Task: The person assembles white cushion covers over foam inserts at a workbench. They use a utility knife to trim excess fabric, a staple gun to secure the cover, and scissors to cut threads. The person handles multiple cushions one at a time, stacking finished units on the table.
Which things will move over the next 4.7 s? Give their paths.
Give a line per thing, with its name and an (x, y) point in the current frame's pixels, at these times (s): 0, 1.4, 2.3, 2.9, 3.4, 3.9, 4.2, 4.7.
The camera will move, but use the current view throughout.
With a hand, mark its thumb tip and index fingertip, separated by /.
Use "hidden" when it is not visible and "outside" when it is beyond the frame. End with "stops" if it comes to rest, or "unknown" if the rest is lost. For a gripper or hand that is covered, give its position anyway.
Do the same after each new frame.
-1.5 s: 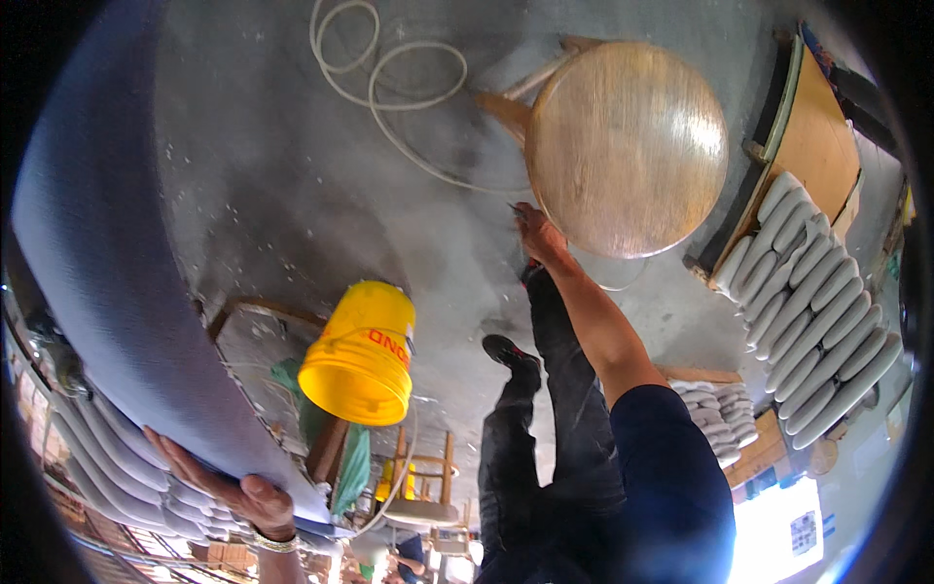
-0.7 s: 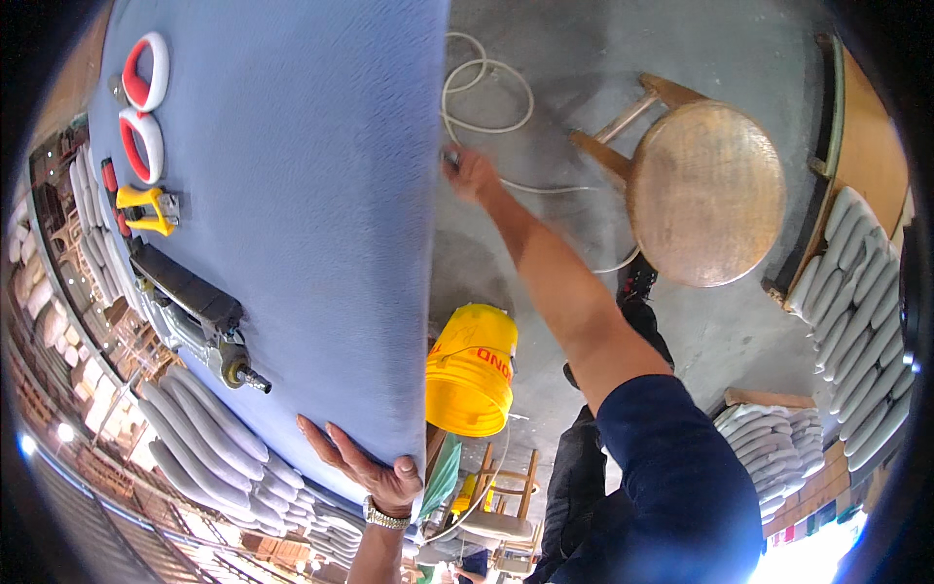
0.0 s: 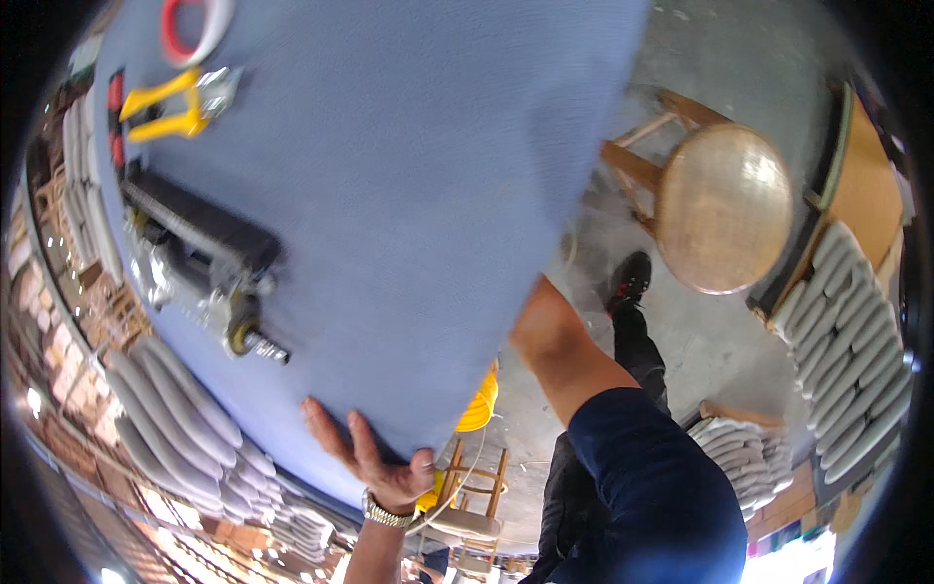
metal air blow gun: hidden (527, 571) (202, 417) (204, 478) (85, 410) hidden hidden hidden
pale air hose with coupler: hidden (707, 552) (434, 529) (305, 468) (347, 319) (378, 132) (398, 63) (129, 497)
silver pneumatic staple gun: (201, 263) (201, 263) (201, 263) (201, 263) (201, 263) (196, 217) (226, 189) (68, 455)
left hand: (428, 460)/(344, 411) (448, 387)/(399, 345) (249, 425)/(252, 382) (191, 447)/(197, 409) (156, 189)/(172, 145) (248, 194)/(236, 225) (253, 175)/(271, 194) (62, 448)/(71, 418)
right hand: (442, 174)/(456, 157) (604, 492)/(585, 454) (250, 379)/(214, 339) (304, 493)/(311, 451) (296, 400)/(306, 216) outside (229, 164)/(281, 129) (94, 423)/(124, 402)

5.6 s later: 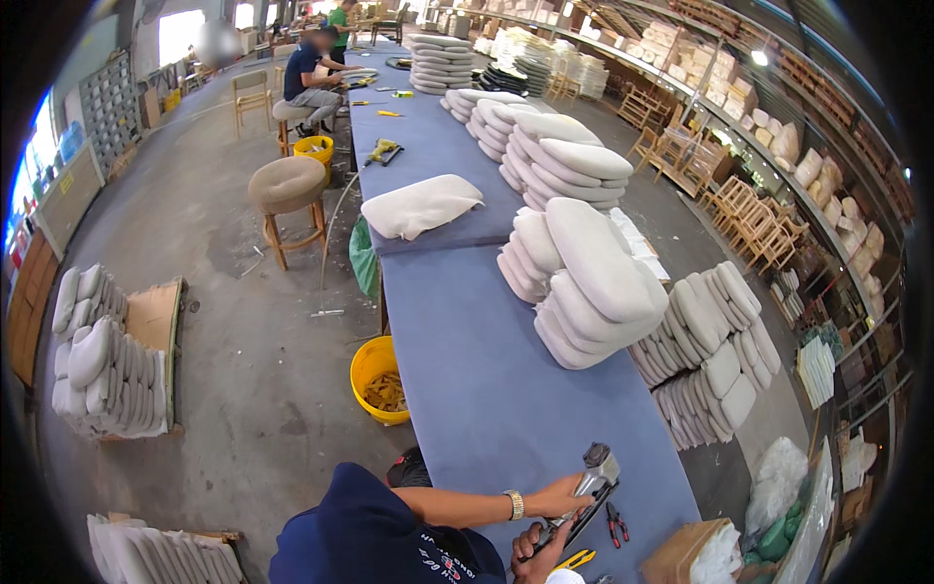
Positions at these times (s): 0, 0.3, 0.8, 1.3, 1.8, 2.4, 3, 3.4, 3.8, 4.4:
pale air hose with coupler: (528, 552) (534, 538) (488, 540) (478, 547) (479, 547) (476, 545) (469, 538) (492, 534) (500, 523) (478, 538)
silver pneumatic staple gun: (587, 489) (586, 493) (565, 526) (563, 536) (562, 537) (561, 536) (560, 531) (552, 535) stops
light grey cushion with loose cover: (600, 257) (600, 257) (600, 257) (600, 257) (600, 257) (600, 257) (600, 257) (600, 257) (603, 262) (500, 287)
left hand: (593, 501)/(594, 488) (539, 466)/(541, 466) (377, 245)/(376, 256) (367, 208)/(367, 219) (366, 210)/(366, 222) (369, 216)/(370, 225) (387, 242)/(393, 255) (558, 304)/(560, 302) (585, 246)/(578, 259) (472, 264)/(469, 271)
right hand: (568, 524)/(546, 532) (573, 510)/(554, 512) (524, 537)/(532, 542) (505, 550)/(530, 558) (507, 547)/(533, 558) (504, 541)/(531, 554) (499, 538)/(526, 550) (490, 540)/(519, 550) (484, 524)/(511, 539) (502, 531)/(511, 543)

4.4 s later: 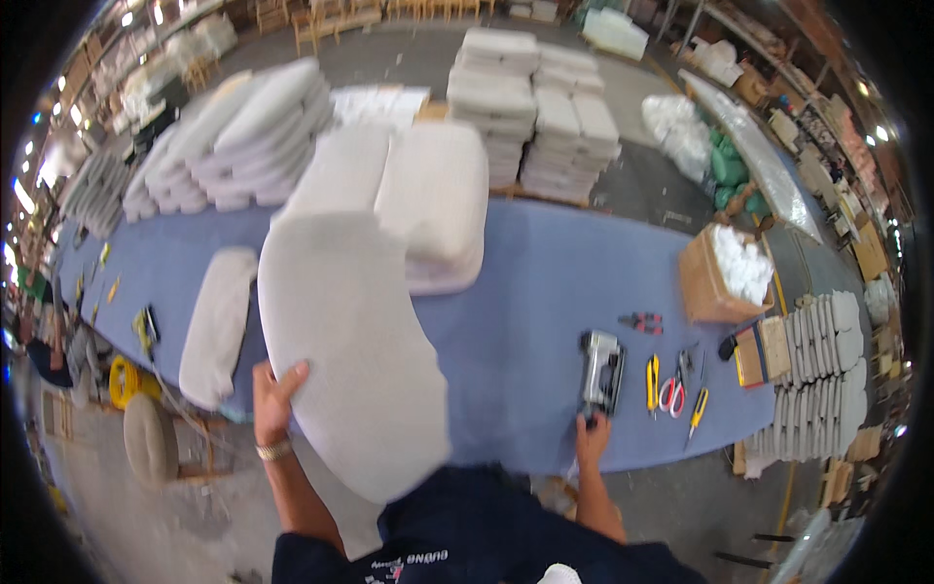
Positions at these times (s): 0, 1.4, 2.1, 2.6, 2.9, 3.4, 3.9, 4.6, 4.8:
pale air hose with coupler: (579, 450) (624, 442) stops
light grey cushion with loose cover: (350, 355) (487, 446) (552, 343) (630, 360) (586, 321) (573, 344) (515, 407) (498, 397) (548, 369)
left hand: (305, 366)/(309, 364) (362, 489)/(377, 479) (641, 331)/(601, 366) (653, 367)/(660, 342) (577, 386)/(545, 342) (513, 426)/(494, 398) (484, 469)/(455, 438) (488, 470)/(446, 445) (546, 352)/(503, 312)
right hand: (580, 418)/(593, 414) (572, 398)/(561, 398) (567, 410)/(557, 399) (677, 285)/(637, 271) (633, 210)/(592, 228) (661, 222)/(624, 233) (564, 310)/(550, 317) (593, 277)/(569, 290) (607, 264)/(567, 264)

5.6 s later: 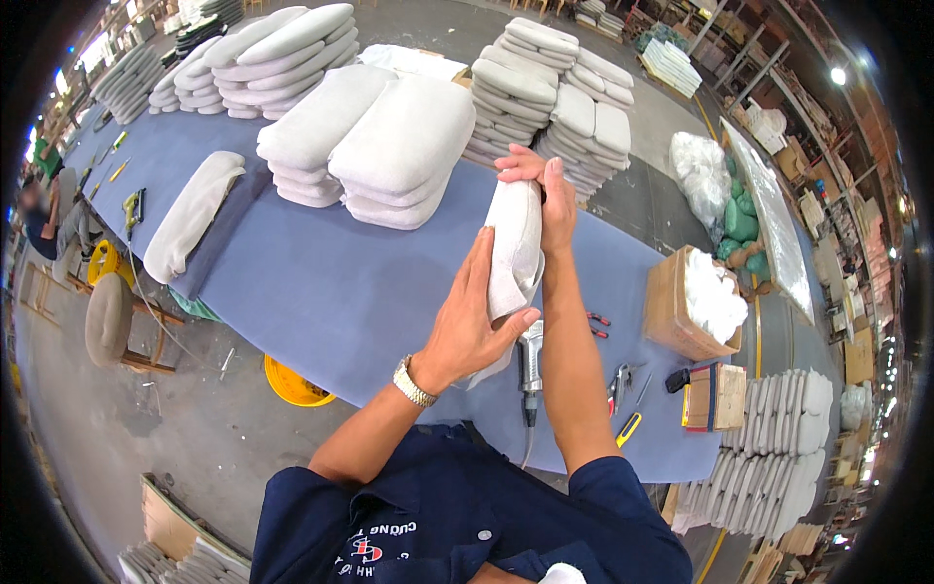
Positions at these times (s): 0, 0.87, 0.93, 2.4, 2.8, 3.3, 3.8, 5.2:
light grey cushion with loose cover: (512, 260) (452, 306) (456, 305) (525, 304) (495, 277) (493, 283) (493, 288) (507, 279)
left hand: (533, 313)/(483, 231) (426, 337)/(419, 267) (434, 330)/(427, 266) (532, 314)/(551, 275) (490, 273)/(491, 237) (476, 309)/(499, 266) (466, 306)/(494, 268) (475, 283)/(455, 236)
right hand: (562, 160)/(503, 176) (455, 288)/(482, 225) (459, 276)/(487, 230) (578, 226)/(563, 226) (496, 287)/(510, 278) (488, 305)/(497, 292) (481, 297)/(492, 300) (586, 271)/(570, 288)

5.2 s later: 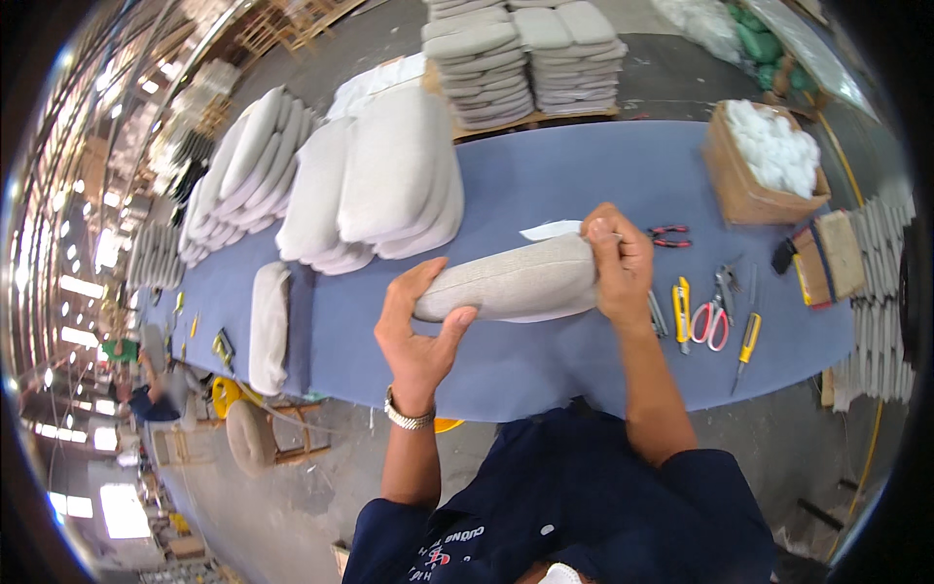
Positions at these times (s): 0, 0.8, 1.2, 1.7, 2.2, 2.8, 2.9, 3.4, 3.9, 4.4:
light grey cushion with loose cover: (511, 280) (497, 282) (483, 313) (517, 341) (531, 338) (523, 314) (523, 307) (532, 286) (514, 255) (525, 255)
left hand: (478, 303)/(440, 267) (427, 268)/(445, 248) (514, 266)/(526, 260) (512, 304)/(516, 279) (528, 230)/(533, 223) (521, 229)/(529, 222) (521, 225)/(532, 217) (556, 189)/(562, 214) (533, 218)/(535, 192) (526, 260)/(533, 246)
right hand: (594, 222)/(588, 248) (529, 277)/(533, 281) (441, 244)/(466, 256) (552, 249)/(558, 232) (553, 243)/(557, 218) (541, 218)/(540, 220) (542, 211)/(541, 217) (551, 194)/(548, 208) (545, 209)/(543, 222) (551, 219)/(548, 232)

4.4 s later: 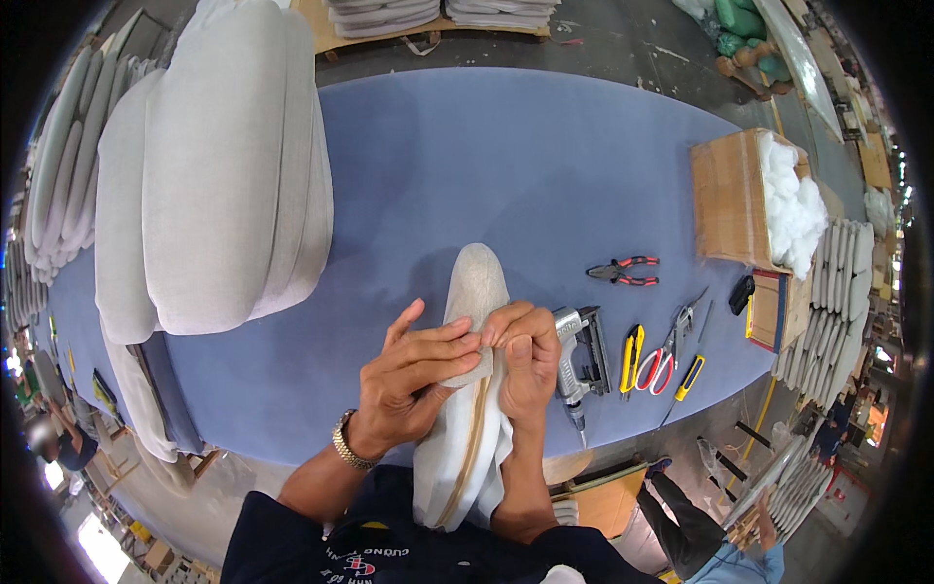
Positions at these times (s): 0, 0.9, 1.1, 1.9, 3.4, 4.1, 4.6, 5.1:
pale air hose with coupler: (584, 437) hidden hidden (590, 428) (597, 389) (587, 396) (562, 554) outside
silver pneumatic staple gun: (579, 355) (579, 355) (579, 355) (587, 358) (580, 320) (558, 298) (540, 499) outside
light grey cushion with loose cover: (464, 391) (485, 383) (487, 383) (486, 383) (489, 375) (496, 389) (455, 402) (380, 577)
left hand: (459, 374)/(474, 363) (527, 301)/(539, 242) (526, 310)/(541, 242) (534, 320)/(539, 235) (575, 229)/(552, 270) (576, 226)/(562, 265) (481, 147)/(513, 216) outside
right hand: (518, 342)/(502, 340) (571, 350)/(573, 339) (562, 359)/(568, 342) (598, 399)/(594, 296) (603, 368)/(585, 285) (603, 359)/(581, 265) (589, 407)/(619, 347) (609, 353)/(615, 318)

